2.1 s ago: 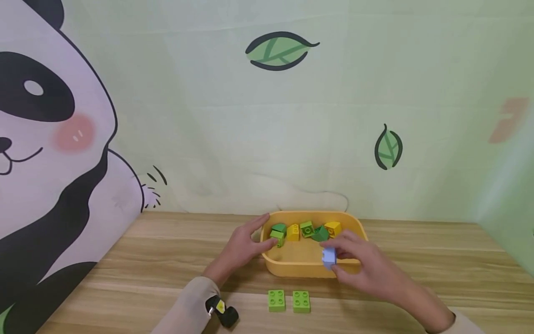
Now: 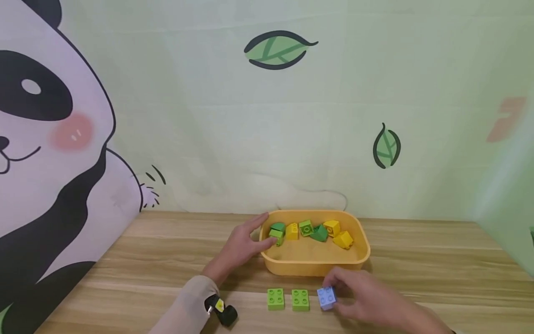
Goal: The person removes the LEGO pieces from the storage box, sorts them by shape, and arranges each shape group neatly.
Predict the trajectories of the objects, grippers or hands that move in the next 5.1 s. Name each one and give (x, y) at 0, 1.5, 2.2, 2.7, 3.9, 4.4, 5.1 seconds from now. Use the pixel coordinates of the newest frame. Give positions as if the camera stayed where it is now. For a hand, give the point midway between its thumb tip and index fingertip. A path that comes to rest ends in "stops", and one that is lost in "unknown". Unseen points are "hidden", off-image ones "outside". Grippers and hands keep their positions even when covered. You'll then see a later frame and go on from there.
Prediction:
right hand: (318, 290) (317, 292) (319, 287) (315, 274) (307, 226) (305, 222) (302, 224)

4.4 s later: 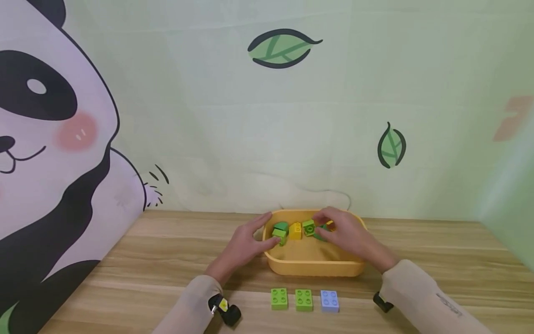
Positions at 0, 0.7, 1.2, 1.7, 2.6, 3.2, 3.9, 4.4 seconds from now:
lime green square brick: (309, 227) (309, 229) (308, 236) (309, 239) (305, 244) (308, 237) (318, 234) (325, 245)
right hand: (308, 221) (306, 223) (304, 229) (303, 231) (300, 238) (302, 231) (312, 230) (319, 241)

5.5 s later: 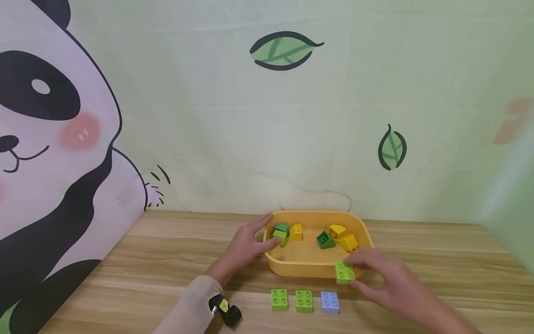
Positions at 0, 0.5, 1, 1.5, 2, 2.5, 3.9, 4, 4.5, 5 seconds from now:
lime green square brick: (345, 272) (348, 281) (351, 290) (353, 297) (353, 302) stops
right hand: (336, 266) (338, 273) (340, 282) (344, 288) (345, 293) (345, 293) (349, 256) (348, 251) (342, 239) (338, 236)

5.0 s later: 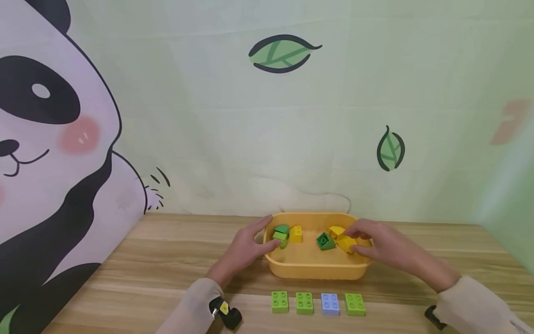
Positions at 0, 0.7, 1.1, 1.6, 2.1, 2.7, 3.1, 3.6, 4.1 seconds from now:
right hand: (338, 237) (333, 235) (332, 235) (325, 234) (320, 234) (317, 237) (317, 237) (318, 231) (316, 235)

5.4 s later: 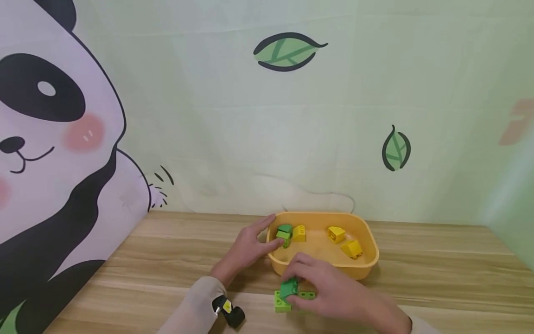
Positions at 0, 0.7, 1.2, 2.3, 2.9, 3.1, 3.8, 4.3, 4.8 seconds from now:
dark green curved brick: (289, 289) (283, 324) stops
lime green square brick: (284, 238) (284, 238) (284, 238) (284, 238) (284, 238) (284, 238) (285, 243) (284, 249) (294, 243)
right hand: (277, 281) (273, 314) (272, 316) (283, 254) (286, 230) (285, 230) (278, 237) (278, 240) (287, 237)

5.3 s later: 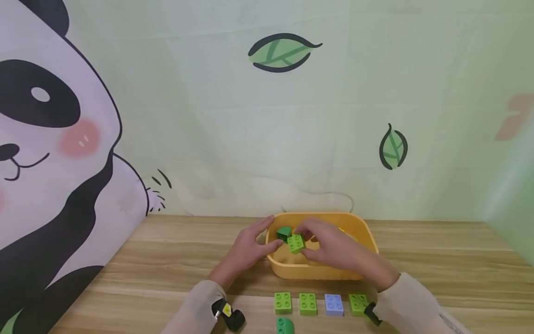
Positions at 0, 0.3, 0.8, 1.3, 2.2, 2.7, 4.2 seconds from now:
lime green square brick: (295, 243) (299, 250) (307, 266) (310, 281) (314, 295) (331, 295) (379, 301)
right hand: (292, 238) (295, 245) (302, 260) (303, 274) (307, 287) (321, 289) (367, 291)

